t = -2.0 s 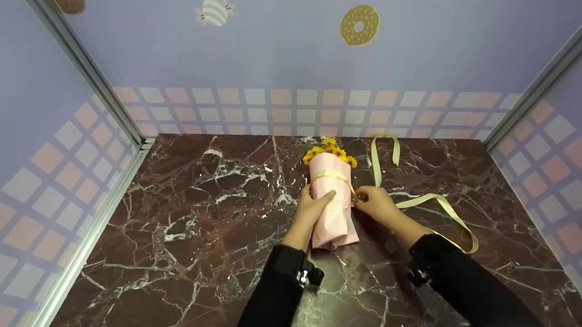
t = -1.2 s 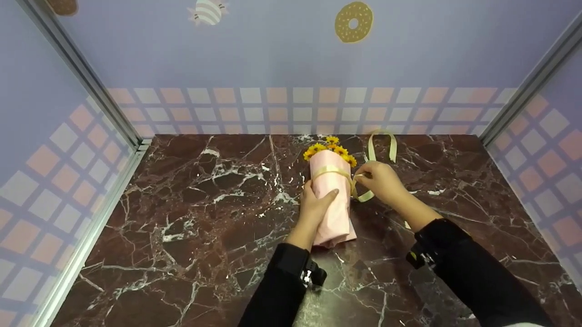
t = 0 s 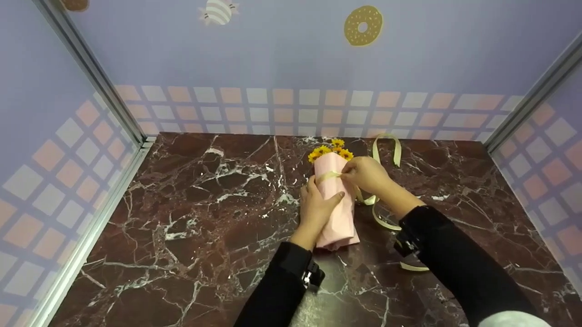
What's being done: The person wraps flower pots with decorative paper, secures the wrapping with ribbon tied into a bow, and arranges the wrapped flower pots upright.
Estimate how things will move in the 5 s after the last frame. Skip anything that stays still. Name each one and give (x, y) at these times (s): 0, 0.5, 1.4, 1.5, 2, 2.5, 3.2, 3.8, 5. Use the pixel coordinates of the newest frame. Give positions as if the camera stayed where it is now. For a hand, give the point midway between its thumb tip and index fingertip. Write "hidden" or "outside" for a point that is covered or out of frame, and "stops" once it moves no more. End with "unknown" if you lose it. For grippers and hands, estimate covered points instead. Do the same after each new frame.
pale yellow ribbon: (340, 175) (344, 177) (350, 174) (350, 173) (353, 170) (351, 170) (342, 170) stops
left hand: (325, 180) (340, 180) (345, 171) (344, 171) (338, 173) (337, 172) (333, 167) (333, 166) (334, 177)
right hand: (338, 172) (341, 173) (346, 165) (346, 165) (377, 168) (384, 153) (343, 171) (338, 174) (336, 170)

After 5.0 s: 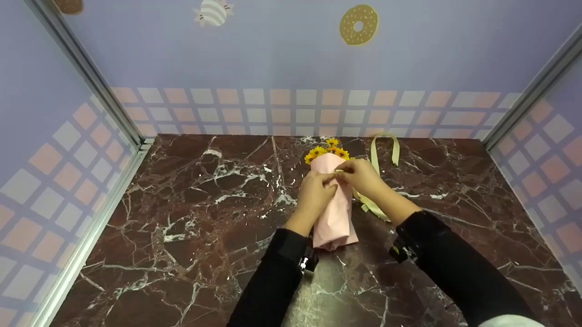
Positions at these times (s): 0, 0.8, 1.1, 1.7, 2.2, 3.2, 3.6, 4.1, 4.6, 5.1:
left hand: (332, 177) (333, 175) (332, 177) (322, 175) (320, 174) (297, 167) (287, 162) (279, 160) (277, 168) (268, 170)
right hand: (333, 169) (333, 173) (334, 172) (339, 174) (345, 176) (360, 170) (361, 174) stops

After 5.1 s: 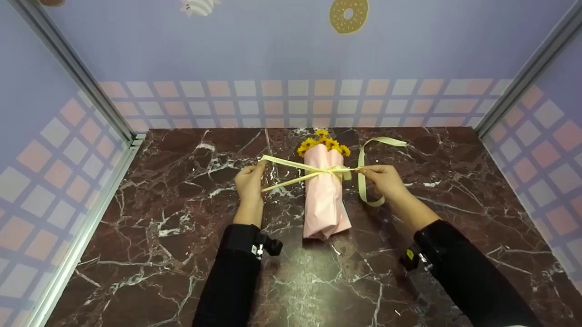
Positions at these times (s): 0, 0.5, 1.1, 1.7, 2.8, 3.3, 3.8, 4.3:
left hand: (261, 162) (254, 159) (247, 157) (262, 164) (297, 173) (291, 162) (311, 177) (304, 178)
right hand: (356, 167) (357, 166) (356, 170) (355, 172) (339, 172) (338, 169) (335, 170) (337, 174)

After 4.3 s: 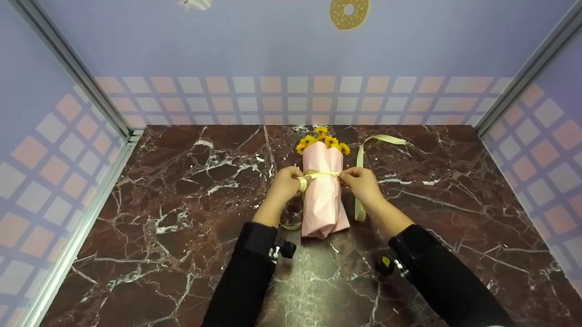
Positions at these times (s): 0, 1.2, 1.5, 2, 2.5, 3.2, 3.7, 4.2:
left hand: (303, 175) (293, 178) (292, 181) (292, 181) (296, 178) (286, 187) (294, 189) (312, 169)

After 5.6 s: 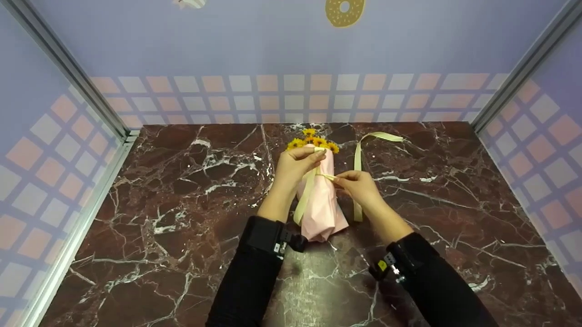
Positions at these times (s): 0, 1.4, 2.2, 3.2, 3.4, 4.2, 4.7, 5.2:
pale yellow ribbon: (320, 174) (320, 174) (319, 174) (317, 171) (317, 168) (325, 164) stops
left hand: (318, 147) (313, 149) (315, 149) (317, 152) (315, 152) (310, 155) (293, 161) (312, 160)
right hand: (331, 176) (366, 200) (350, 140) (312, 150) (317, 151) (323, 153) (321, 144) (319, 145)

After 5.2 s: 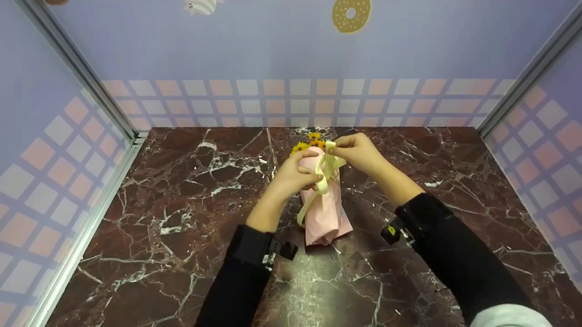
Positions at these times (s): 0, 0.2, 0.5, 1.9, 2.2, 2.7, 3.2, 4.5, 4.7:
right hand: (325, 148) (325, 148) (325, 149) (323, 178) (331, 174) (355, 170) (367, 173) (334, 189) (341, 180)

